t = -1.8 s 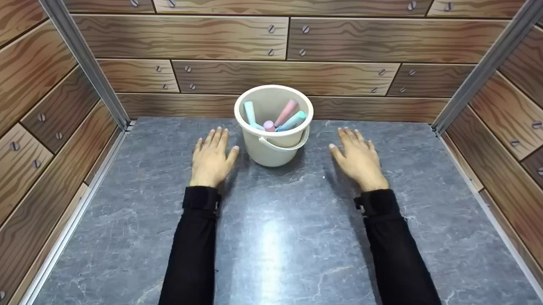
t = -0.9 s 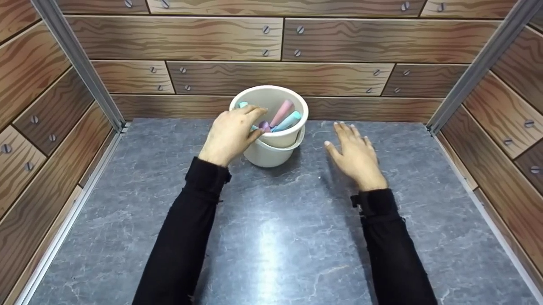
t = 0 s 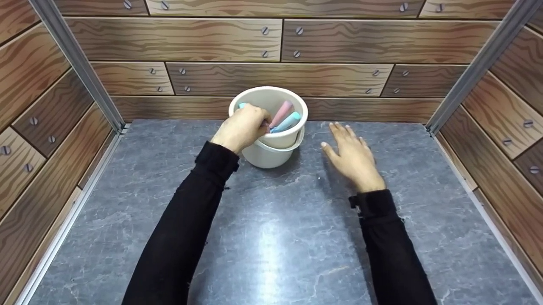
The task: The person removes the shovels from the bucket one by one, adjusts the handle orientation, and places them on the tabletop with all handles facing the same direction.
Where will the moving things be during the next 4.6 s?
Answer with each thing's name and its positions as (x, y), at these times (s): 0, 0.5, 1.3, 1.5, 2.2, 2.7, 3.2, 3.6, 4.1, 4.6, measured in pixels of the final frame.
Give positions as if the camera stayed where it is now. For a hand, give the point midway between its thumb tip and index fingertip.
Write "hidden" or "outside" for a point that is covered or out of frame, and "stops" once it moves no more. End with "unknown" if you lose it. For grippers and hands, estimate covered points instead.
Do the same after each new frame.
purple shovel with pink handle: (266, 125) (268, 127) (271, 130) (272, 131) (271, 130) (268, 130) (267, 127) (263, 122) (254, 102) (243, 92)
left hand: (276, 133) (281, 133) (287, 142) (287, 140) (286, 137) (282, 132) (277, 120) (269, 110) (254, 92) (243, 84)

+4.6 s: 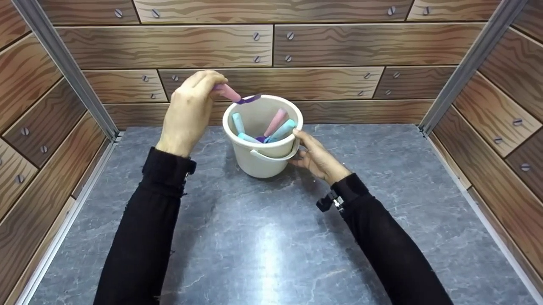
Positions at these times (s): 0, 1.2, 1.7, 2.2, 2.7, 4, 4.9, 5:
purple shovel with pink handle: (235, 97) (198, 102) (186, 112) (179, 121) (170, 132) (169, 140) (169, 144) (168, 145)
left hand: (234, 90) (202, 109) (190, 117) (184, 125) (177, 134) (175, 147) (179, 163) (178, 163)

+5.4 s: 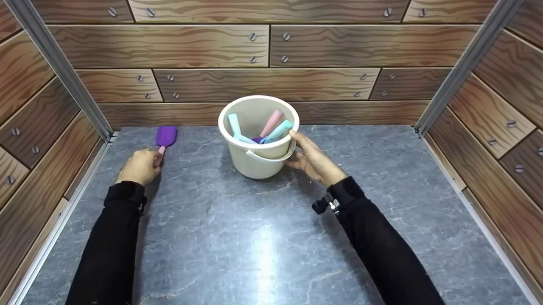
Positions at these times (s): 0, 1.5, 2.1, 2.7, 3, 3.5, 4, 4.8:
light blue toy shovel: (245, 139) (245, 139) (245, 139) (245, 139) (245, 139) (252, 142) (255, 140) (259, 136)
left hand: (171, 170) (202, 130) (222, 123) (244, 131) (251, 138) (251, 144) (253, 143) (263, 137)

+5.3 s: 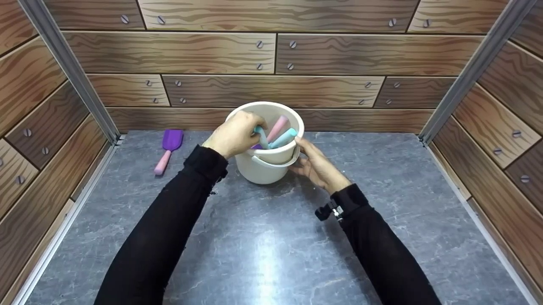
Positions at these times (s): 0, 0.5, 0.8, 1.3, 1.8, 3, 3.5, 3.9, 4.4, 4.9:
light blue toy shovel: (264, 140) (264, 138) (263, 136) (259, 129) (256, 122) (246, 109) (240, 105) (232, 102) (215, 99) (204, 103)
left hand: (269, 138) (267, 132) (265, 130) (261, 123) (257, 117) (245, 112) (238, 109) (226, 107) (209, 106) (201, 110)

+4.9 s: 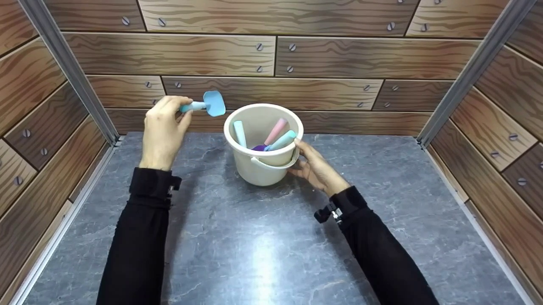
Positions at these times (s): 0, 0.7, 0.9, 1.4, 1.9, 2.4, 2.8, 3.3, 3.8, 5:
light blue toy shovel: (204, 105) (198, 121) (199, 125) (199, 134) (197, 139) (194, 144) (193, 145) (195, 150) stops
left hand: (201, 111) (200, 126) (201, 130) (202, 137) (201, 142) (197, 146) (195, 149) (196, 159) (195, 162) (195, 169)

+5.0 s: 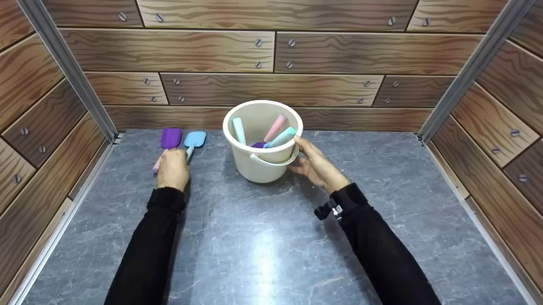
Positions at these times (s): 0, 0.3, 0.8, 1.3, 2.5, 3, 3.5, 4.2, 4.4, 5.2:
light blue toy shovel: (192, 147) (193, 147) (194, 147) (193, 147) (192, 136) stops
left hand: (194, 166) (196, 168) (199, 170) (198, 170) (209, 133) (226, 124) (246, 125) (252, 128) (253, 127) (261, 134)

